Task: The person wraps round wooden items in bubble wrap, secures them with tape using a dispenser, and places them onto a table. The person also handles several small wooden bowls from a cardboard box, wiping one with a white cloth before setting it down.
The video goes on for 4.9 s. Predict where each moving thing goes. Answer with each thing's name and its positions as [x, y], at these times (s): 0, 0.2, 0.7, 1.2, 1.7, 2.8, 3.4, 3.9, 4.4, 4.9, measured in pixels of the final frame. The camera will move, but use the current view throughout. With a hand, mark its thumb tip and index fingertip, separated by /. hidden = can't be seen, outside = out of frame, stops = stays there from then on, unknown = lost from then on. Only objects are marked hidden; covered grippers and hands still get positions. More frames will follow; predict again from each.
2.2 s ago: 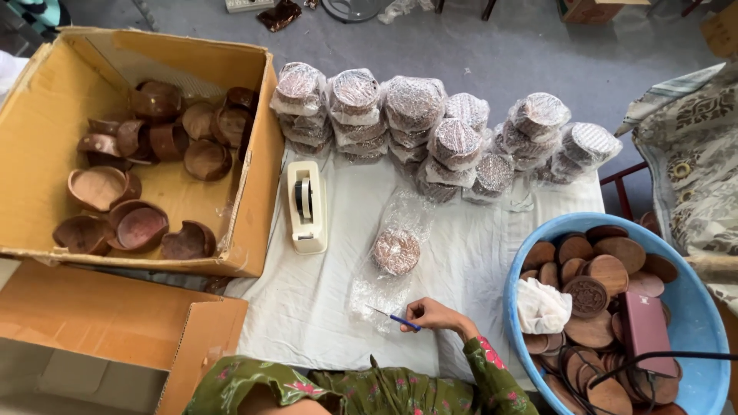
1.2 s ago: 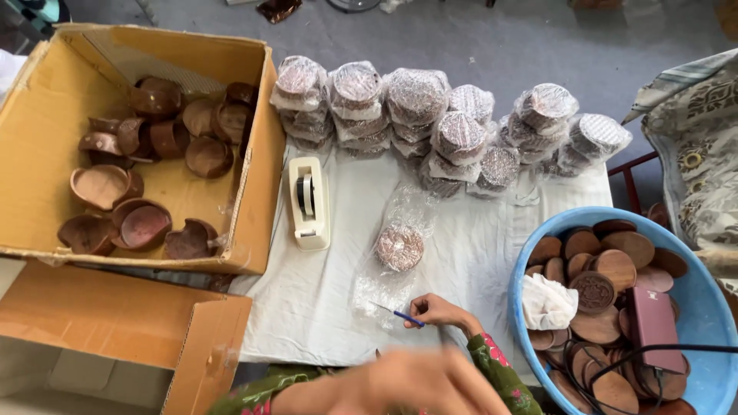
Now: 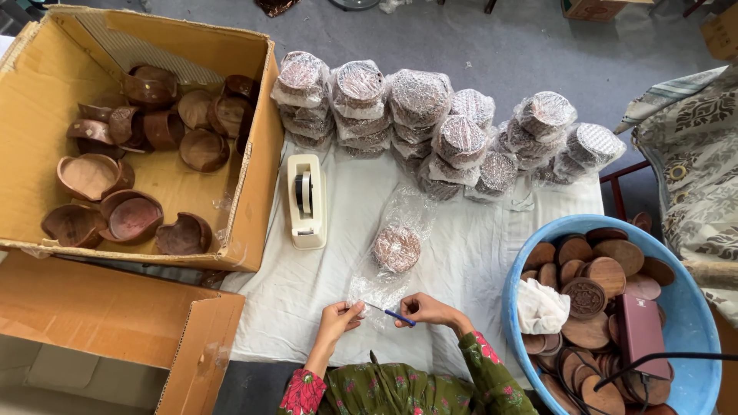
blue-handled scissors: [392, 315] [392, 315] [391, 316] [385, 312] [388, 326] [449, 299] stops
small bubble wrap scrap: hidden hidden hidden hidden [362, 325] [389, 321] [418, 332] [454, 347] [556, 352] [568, 358]
left hand: [360, 304]/[362, 309] [360, 304]/[362, 310] [361, 305]/[362, 311] [362, 308]/[365, 312] [364, 321]/[366, 326] [387, 315]/[393, 312] [423, 335]/[418, 330] [451, 351]/[450, 342] [437, 337]/[443, 336] [420, 327]/[428, 328]
right hand: [395, 325]/[408, 323] [395, 326]/[409, 324] [393, 326]/[405, 325] [386, 322]/[401, 321] [391, 341]/[400, 330] [403, 322]/[395, 322] [432, 336]/[428, 327] [467, 355]/[470, 347] [572, 362]/[577, 357] [541, 367]/[537, 362]

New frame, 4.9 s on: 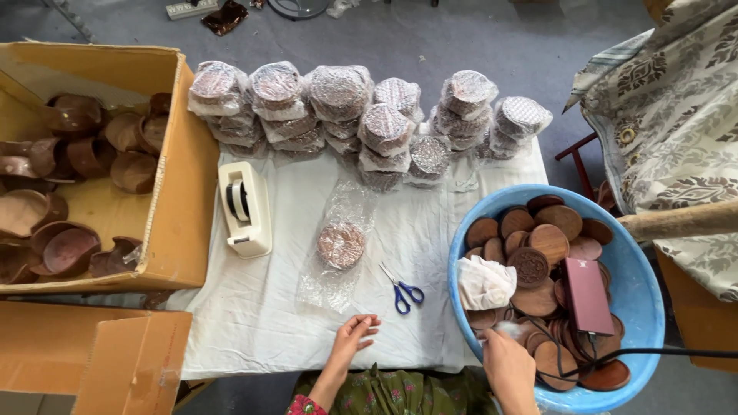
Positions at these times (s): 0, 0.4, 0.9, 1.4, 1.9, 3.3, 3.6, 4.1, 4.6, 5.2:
small bubble wrap scrap: [510, 330] [506, 346] stops
left hand: [367, 319]/[377, 320] [316, 297]/[311, 288] [325, 291]/[310, 271] [330, 293]/[305, 270] [340, 287]/[344, 265] [321, 301]/[323, 283] [317, 289]/[316, 278] [312, 275]/[306, 257] [328, 280]/[330, 263] [327, 276]/[333, 257]
right hand: [485, 343]/[482, 338] [372, 312]/[375, 297] [320, 315]/[325, 287] [339, 306]/[330, 291] [342, 316]/[330, 301] [342, 290]/[340, 284] [342, 285]/[338, 278] [334, 270]/[340, 267] [335, 261]/[339, 257] [346, 269]/[343, 257]

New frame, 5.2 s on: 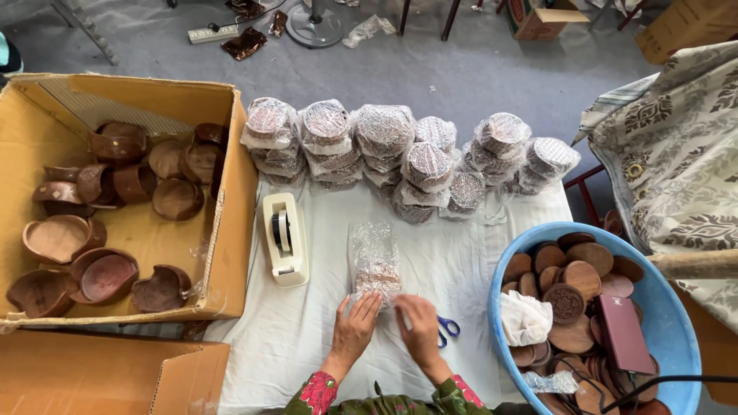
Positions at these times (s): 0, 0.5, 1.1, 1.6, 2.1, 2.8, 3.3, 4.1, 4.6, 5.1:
piece of clear tape: hidden hidden hidden hidden hidden [286, 250] [289, 271] [300, 296] [365, 293] [363, 276]
left hand: [374, 315]/[380, 296] [357, 298]/[343, 286] [363, 309]/[363, 295] [385, 326]/[385, 297] [386, 325]/[383, 298] [386, 323]/[384, 293] [375, 319]/[387, 294] [389, 329]/[385, 294] [378, 309]/[375, 298] [351, 272]/[354, 267]
right hand: [397, 309]/[395, 298] [376, 323]/[379, 293] [384, 312]/[381, 290] [384, 272]/[381, 265] [292, 251]/[301, 257] [282, 258]/[291, 260] [288, 281]/[298, 283] [294, 297]/[301, 293] [365, 303]/[361, 297] [378, 299]/[373, 279]

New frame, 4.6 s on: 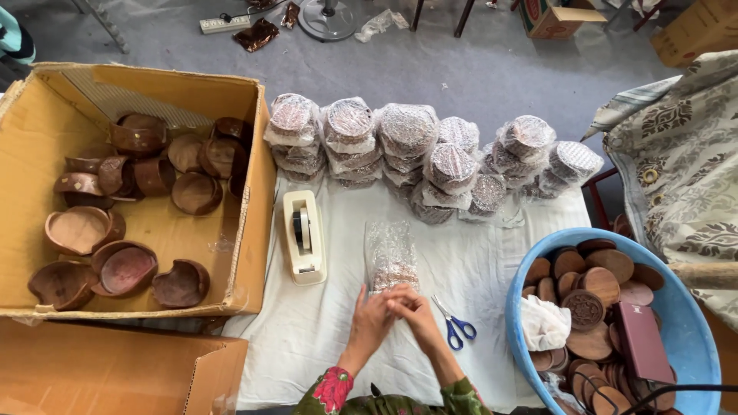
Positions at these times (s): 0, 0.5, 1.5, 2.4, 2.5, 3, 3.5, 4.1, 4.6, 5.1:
piece of clear tape: [386, 299] [383, 280] [390, 285] hidden hidden hidden hidden hidden hidden hidden
left hand: [398, 314]/[394, 303] [370, 277]/[373, 272] [385, 294]/[384, 290] [369, 305]/[370, 304] [379, 309]/[382, 309] [380, 303]/[381, 306] [383, 306]/[381, 312] [376, 305]/[377, 313] [378, 303]/[376, 311] [393, 303]/[374, 278]
right hand: [387, 308]/[382, 303] [398, 305]/[394, 284] [399, 307]/[391, 281] [390, 310]/[385, 291] [390, 309]/[385, 293] [392, 312]/[389, 295] [392, 307]/[391, 296] [397, 305]/[396, 305] [393, 302]/[396, 303] [401, 293]/[404, 296]

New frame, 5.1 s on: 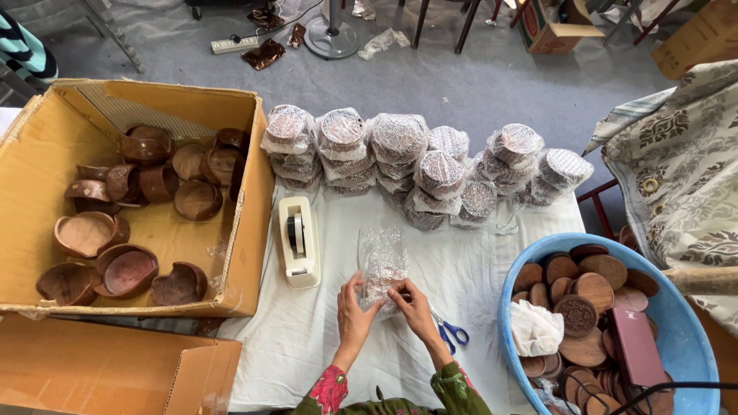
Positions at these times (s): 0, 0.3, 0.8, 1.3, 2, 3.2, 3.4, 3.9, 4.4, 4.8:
round wooden item in bubble wrap: [385, 285] [384, 285] [382, 285] [382, 284] [381, 283] [381, 285] [381, 286] [388, 289] [394, 304] [393, 309]
left hand: [381, 300]/[363, 275] [381, 298]/[371, 276] [380, 295]/[372, 276] [381, 296]/[372, 277] [380, 295]/[372, 276] [383, 300]/[372, 276] [383, 300]/[372, 277] [387, 302]/[372, 281] [400, 319]/[388, 292] [395, 288]/[385, 271]
right hand: [390, 292]/[393, 295] [397, 287]/[399, 290] [387, 298]/[397, 291] [388, 301]/[396, 297] [381, 298]/[392, 284] [386, 292]/[393, 276] [388, 281]/[395, 275] [408, 301]/[412, 285] [409, 336]/[421, 305] [405, 339]/[420, 307]

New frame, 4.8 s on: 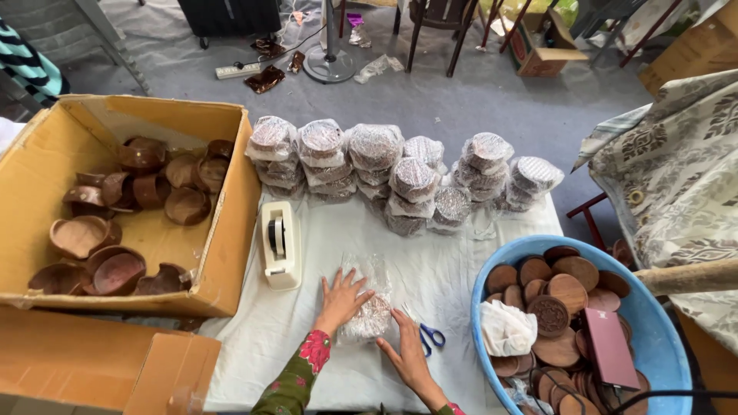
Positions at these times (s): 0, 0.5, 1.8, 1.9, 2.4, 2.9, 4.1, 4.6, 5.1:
left hand: [372, 294]/[365, 277] [347, 277]/[335, 266] [363, 285]/[356, 272] [362, 284]/[356, 273] [360, 281]/[353, 268] [364, 292]/[362, 283] [353, 301]/[356, 285] [348, 316]/[353, 307] [365, 341]/[361, 300]
right hand: [378, 342]/[394, 311] [361, 317]/[372, 292] [367, 279]/[391, 247] [367, 280]/[394, 248] [364, 286]/[369, 261] [367, 282]/[367, 275] [380, 305]/[365, 291] [379, 315]/[371, 303] [369, 327]/[364, 302]

